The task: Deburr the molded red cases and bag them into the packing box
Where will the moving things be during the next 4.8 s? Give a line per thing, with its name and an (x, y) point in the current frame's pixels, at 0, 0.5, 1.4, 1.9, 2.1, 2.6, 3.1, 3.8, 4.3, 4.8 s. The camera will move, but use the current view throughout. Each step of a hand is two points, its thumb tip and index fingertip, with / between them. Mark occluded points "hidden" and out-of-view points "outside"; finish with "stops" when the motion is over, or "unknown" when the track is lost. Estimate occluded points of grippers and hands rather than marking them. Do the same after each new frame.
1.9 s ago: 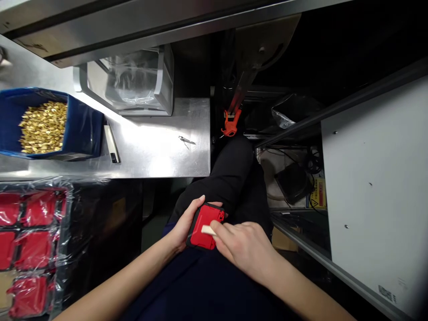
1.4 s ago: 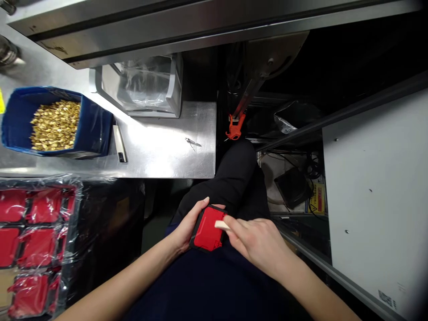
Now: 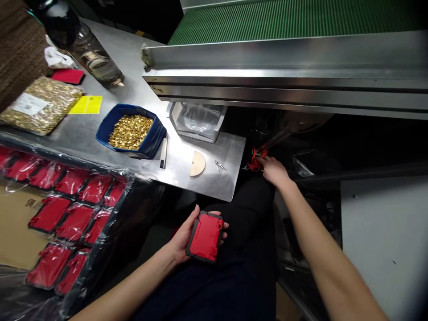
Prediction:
red and black molded case: (205, 236) (199, 235) (206, 233) (206, 240) (219, 251) (211, 226) (218, 222) (219, 215) (226, 194) (216, 186)
orange air blow gun: (257, 160) (262, 166) (242, 270) (262, 235) (245, 244) (258, 171) (253, 161) stops
left hand: (201, 206)/(219, 215) (191, 205)/(207, 210) (216, 245)/(209, 212) (211, 264)/(218, 208) (215, 274)/(232, 217) (221, 247)/(209, 199) (215, 201)/(219, 203) (216, 197)/(221, 207) (211, 196)/(222, 196) (206, 193)/(204, 201)
right hand: (264, 166)/(254, 158) (269, 169)/(257, 158) (268, 276)/(269, 274) (285, 249)/(284, 251) (273, 249)/(276, 250) (265, 166)/(255, 161) (258, 158)/(252, 153) (231, 234)/(230, 208) (239, 210)/(235, 195) (223, 200)/(211, 187)

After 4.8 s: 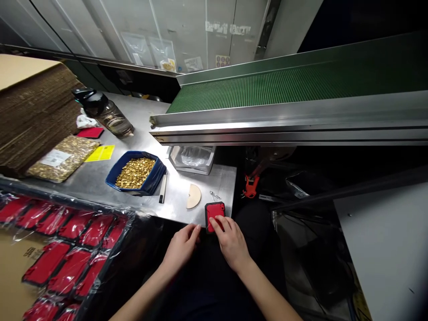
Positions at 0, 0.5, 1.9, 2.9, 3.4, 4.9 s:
red and black molded case: (215, 217) (218, 209) (218, 209) (218, 209) (218, 209) (231, 265)
clear plastic bag: hidden (196, 158) (275, 266) (295, 275) (271, 264) (224, 242)
left hand: (203, 225)/(203, 234) (204, 157)/(202, 158) (273, 258)/(265, 257) (286, 286)/(283, 268) (255, 248)/(258, 243) (208, 249)/(204, 257)
right hand: (222, 231)/(209, 219) (236, 242)/(236, 230) (278, 264)/(271, 264) (282, 266)/(286, 273) (270, 264)/(285, 291) (245, 281)/(244, 283)

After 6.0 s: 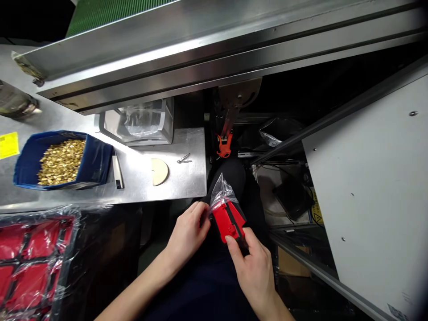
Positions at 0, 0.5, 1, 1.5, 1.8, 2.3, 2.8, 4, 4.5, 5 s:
red and black molded case: (229, 223) (224, 219) (210, 223) (207, 228) (208, 230) (188, 258) (182, 286) (189, 260) (189, 262) (195, 250)
clear plastic bag: (223, 198) (220, 207) (210, 216) (208, 219) (205, 235) (190, 258) (186, 281) (196, 253) (191, 254) (195, 245)
left hand: (208, 216)/(210, 218) (215, 231)/(220, 234) (196, 220)/(187, 238) (189, 219)/(180, 236) (185, 225)/(174, 244) (174, 236)/(185, 245) (179, 297)/(216, 227) (197, 244)/(215, 231) (195, 216)/(209, 237) (198, 216)/(213, 230)
right hand: (231, 237)/(234, 240) (227, 239)/(225, 237) (205, 248)/(206, 233) (226, 235)/(225, 232) (235, 248)/(228, 254) (207, 281)/(201, 297) unknown

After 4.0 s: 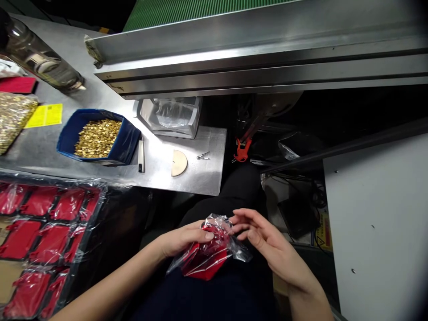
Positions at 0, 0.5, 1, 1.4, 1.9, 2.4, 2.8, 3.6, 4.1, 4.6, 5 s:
red and black molded case: (207, 252) (204, 253) (210, 244) (213, 240) (220, 233) (211, 252) (223, 246) (235, 238) (216, 237) (235, 260) (260, 231)
clear plastic bag: (211, 247) (204, 247) (208, 240) (213, 242) (221, 230) (213, 250) (225, 248) (232, 241) (215, 237) (233, 250) (258, 231)
left hand: (214, 238)/(229, 231) (211, 211)/(222, 235) (214, 213)/(225, 229) (217, 247)/(226, 211) (216, 251)/(230, 220) (210, 224)/(223, 231) (217, 238)/(232, 241) unknown
right hand: (246, 234)/(235, 215) (224, 241)/(211, 230) (226, 239)/(218, 218) (228, 228)/(225, 231) (225, 242)/(223, 241) (214, 279)/(211, 273) (218, 253)/(212, 253) (240, 235)/(240, 235) (223, 255)/(221, 254) (227, 244)/(231, 237) (254, 216)/(262, 215)

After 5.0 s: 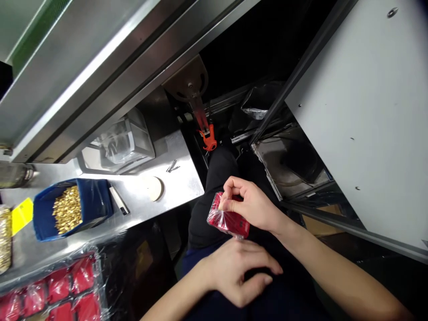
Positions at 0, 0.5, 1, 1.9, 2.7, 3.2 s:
red and black molded case: (229, 217) (233, 249) (228, 249) (225, 251) outside outside
clear plastic bag: (227, 218) (235, 251) (228, 250) (225, 251) outside outside
left hand: (270, 291)/(291, 282) (213, 277)/(218, 205) (223, 259)/(227, 244) (227, 257)/(227, 253) outside outside
right hand: (217, 206)/(227, 199) (235, 232)/(242, 225) (225, 238)/(227, 240) (220, 236)/(222, 236) (220, 212)/(227, 212) (220, 213)/(227, 210)

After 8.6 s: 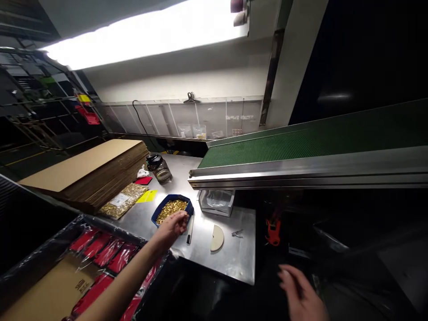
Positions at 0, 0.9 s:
small bunch of brass inserts: (183, 218) (276, 274)
left hand: (187, 212)/(185, 218) (275, 268)/(276, 286)
right hand: (279, 271)/(276, 265) (282, 279)/(277, 275)

